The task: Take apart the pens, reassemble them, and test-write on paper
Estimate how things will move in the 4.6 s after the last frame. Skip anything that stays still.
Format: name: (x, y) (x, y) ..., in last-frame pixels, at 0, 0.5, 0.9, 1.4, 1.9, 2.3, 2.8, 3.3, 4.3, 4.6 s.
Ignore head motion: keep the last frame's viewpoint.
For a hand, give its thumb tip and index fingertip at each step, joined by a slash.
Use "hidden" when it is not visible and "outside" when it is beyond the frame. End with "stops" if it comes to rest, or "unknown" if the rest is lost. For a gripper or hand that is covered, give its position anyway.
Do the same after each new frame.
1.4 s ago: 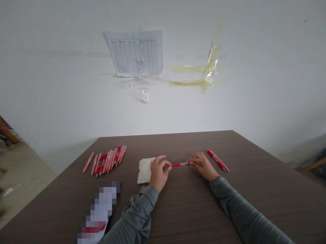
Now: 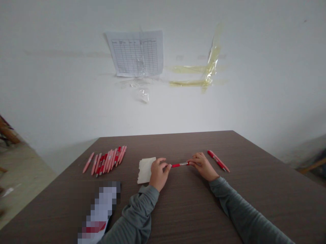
red pen: (180, 165) (180, 165) (180, 165) (180, 165) (179, 165) (179, 166) (180, 165) (180, 164) (195, 158) (202, 159)
left hand: (170, 165)/(169, 168) (169, 167)/(170, 165) (170, 166)/(170, 168) (169, 167)/(170, 167) (169, 166)/(170, 168) (166, 167)/(168, 169) (167, 166)/(169, 167) (170, 166)/(169, 166) (165, 174)/(164, 165) (162, 173)/(157, 165)
right hand: (189, 162)/(186, 162) (189, 162)/(186, 162) (189, 162)/(186, 163) (188, 163)/(186, 164) (189, 162)/(186, 163) (188, 163)/(185, 165) (188, 162)/(187, 165) (188, 161)/(186, 161) (206, 148)/(200, 152) (211, 147)/(208, 152)

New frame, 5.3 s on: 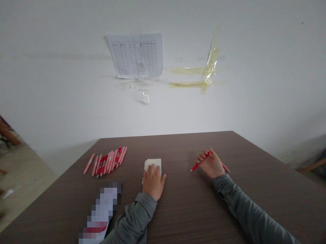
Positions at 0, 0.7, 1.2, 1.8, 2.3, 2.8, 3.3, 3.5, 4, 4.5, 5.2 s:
red pen: (200, 161) (200, 161) (200, 162) (201, 161) (201, 161) (196, 157) (195, 159) (196, 159) (194, 159) stops
small piece of paper: (152, 169) (152, 170) (152, 170) (152, 170) (158, 170) (167, 172) (173, 177) (174, 178) (180, 179) stops
left hand: (163, 175)/(159, 167) (163, 175)/(158, 167) (163, 175)/(159, 167) (163, 175)/(159, 167) (166, 175)/(164, 168) (168, 178)/(170, 172) (172, 182)/(172, 172) (175, 184)/(173, 173) (178, 185)/(177, 173) unknown
right hand: (208, 150)/(208, 155) (209, 151)/(210, 156) (210, 150)/(210, 156) (210, 152)/(210, 156) (203, 153)/(204, 149) (205, 149)/(197, 150) (190, 158)/(193, 158) (191, 158)/(189, 158) (187, 162)/(186, 162) stops

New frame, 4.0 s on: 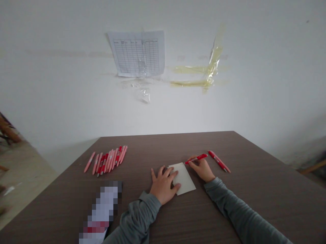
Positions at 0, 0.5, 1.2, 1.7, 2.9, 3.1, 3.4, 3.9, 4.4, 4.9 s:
red pen: (196, 159) (195, 159) (195, 159) (196, 159) (204, 155) (204, 155) (207, 155) stops
right hand: (189, 162)/(188, 161) (188, 163)/(187, 162) (189, 163)/(188, 164) (190, 162)/(188, 163) (199, 153)/(196, 155) (203, 152)/(199, 155) (206, 151)/(205, 151) (221, 147)/(213, 156) (220, 147)/(214, 157) (214, 148)/(210, 152)

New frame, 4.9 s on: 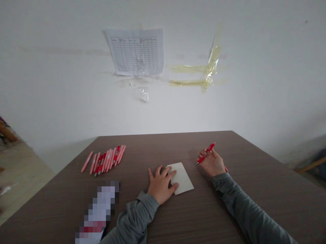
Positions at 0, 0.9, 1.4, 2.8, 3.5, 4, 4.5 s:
red pen: (206, 153) (209, 156) (209, 157) (211, 161) stops
small piece of paper: (180, 178) (180, 178) (180, 178) (156, 168) (137, 168) stops
left hand: (178, 184)/(177, 172) (178, 184)/(176, 172) (178, 184)/(176, 172) (161, 174)/(159, 166) (136, 178)/(142, 166) (134, 167)/(136, 160) (119, 157)/(117, 158)
right hand: (211, 147)/(207, 151) (208, 156)/(208, 155) (209, 156)/(208, 155) (189, 166)/(186, 163) stops

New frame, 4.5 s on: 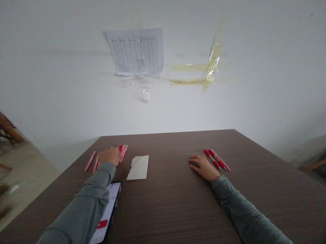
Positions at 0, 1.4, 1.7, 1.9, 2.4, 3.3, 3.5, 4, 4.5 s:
pink pen: (123, 151) (127, 148) (144, 152) (158, 155) (170, 165) (173, 170) stops
left hand: (121, 156)/(119, 158) (126, 149)/(121, 152) unknown
right hand: (191, 166)/(188, 162) (191, 165)/(188, 162) (192, 167)/(188, 164) (192, 167)/(188, 163) (190, 165)/(187, 162) (184, 166)/(181, 163) (184, 166)/(182, 165) (185, 164)/(183, 166) (185, 165)/(183, 169)

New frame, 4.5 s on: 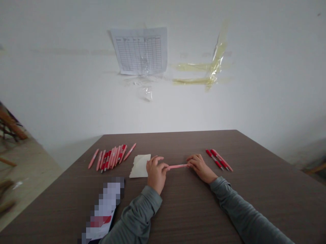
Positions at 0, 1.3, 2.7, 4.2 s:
right hand: (189, 164)/(187, 168) (189, 163)/(187, 165) (190, 162)/(189, 166) (183, 168)/(183, 171)

